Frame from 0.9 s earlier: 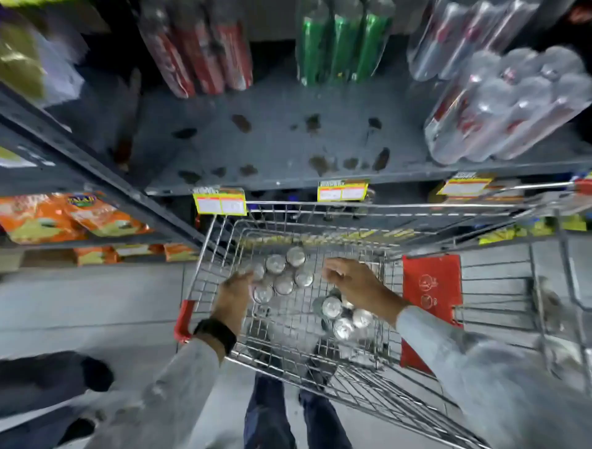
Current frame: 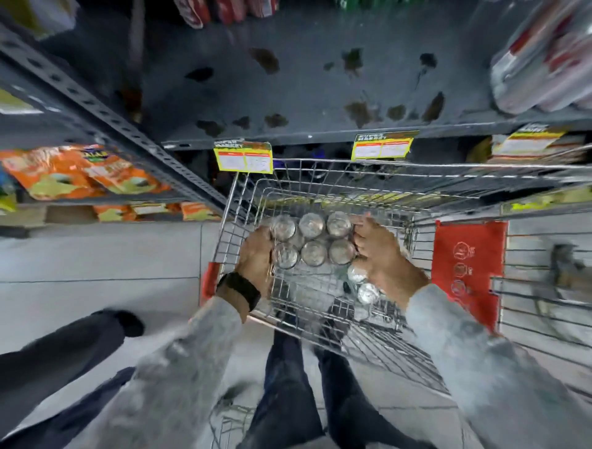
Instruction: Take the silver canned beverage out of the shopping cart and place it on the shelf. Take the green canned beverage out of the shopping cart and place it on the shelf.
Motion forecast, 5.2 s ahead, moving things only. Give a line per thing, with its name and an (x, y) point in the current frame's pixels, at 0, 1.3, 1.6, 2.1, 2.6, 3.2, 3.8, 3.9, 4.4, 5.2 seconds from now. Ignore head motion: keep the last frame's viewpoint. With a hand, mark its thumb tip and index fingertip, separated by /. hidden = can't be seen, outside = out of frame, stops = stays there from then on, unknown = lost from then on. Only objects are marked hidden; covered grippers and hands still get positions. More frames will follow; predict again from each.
six-pack of red Coca-Cola cans: (313, 241) (220, 44) stops
six-pack of green cans: (363, 284) (363, 284) (363, 284) (363, 284) (383, 273) (436, 253) (471, 9) (456, 10) (436, 21) (434, 35)
left hand: (266, 229)/(275, 229) outside/(157, 27) (137, 72)/(140, 70) (330, 264)/(340, 274) (343, 254)/(357, 268) (327, 199)/(329, 228) outside/(367, 18) outside/(359, 18) (398, 22)/(359, 35) (368, 39)/(371, 52)
right hand: (363, 214)/(347, 223) outside (330, 10)/(322, 9) (417, 239)/(415, 244) (413, 235)/(404, 247) (536, 180)/(469, 210) outside outside outside/(456, 18) (499, 19)/(468, 31)

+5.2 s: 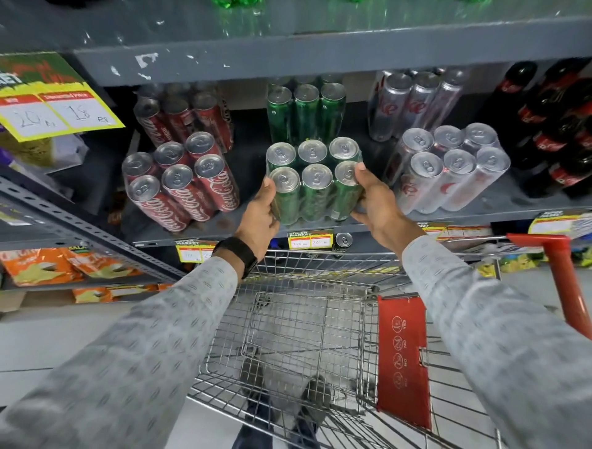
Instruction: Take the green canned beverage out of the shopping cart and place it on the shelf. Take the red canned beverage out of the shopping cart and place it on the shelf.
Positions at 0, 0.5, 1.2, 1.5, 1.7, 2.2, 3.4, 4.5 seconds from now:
six-pack of green cans: (314, 180) (314, 179) (293, 180) stops
left hand: (273, 182)/(284, 184) (273, 178)/(282, 181) (187, 203)/(191, 192) (122, 192)/(122, 188) (129, 181)/(152, 184) (121, 185)/(146, 184) (129, 191)/(149, 186) (126, 189)/(151, 188)
right hand: (356, 168)/(342, 173) (356, 165)/(346, 168) (307, 140)/(313, 125) (200, 159)/(220, 149) (207, 161)/(209, 169) (208, 189)/(207, 193) (209, 186)/(217, 176) (205, 186)/(211, 176)

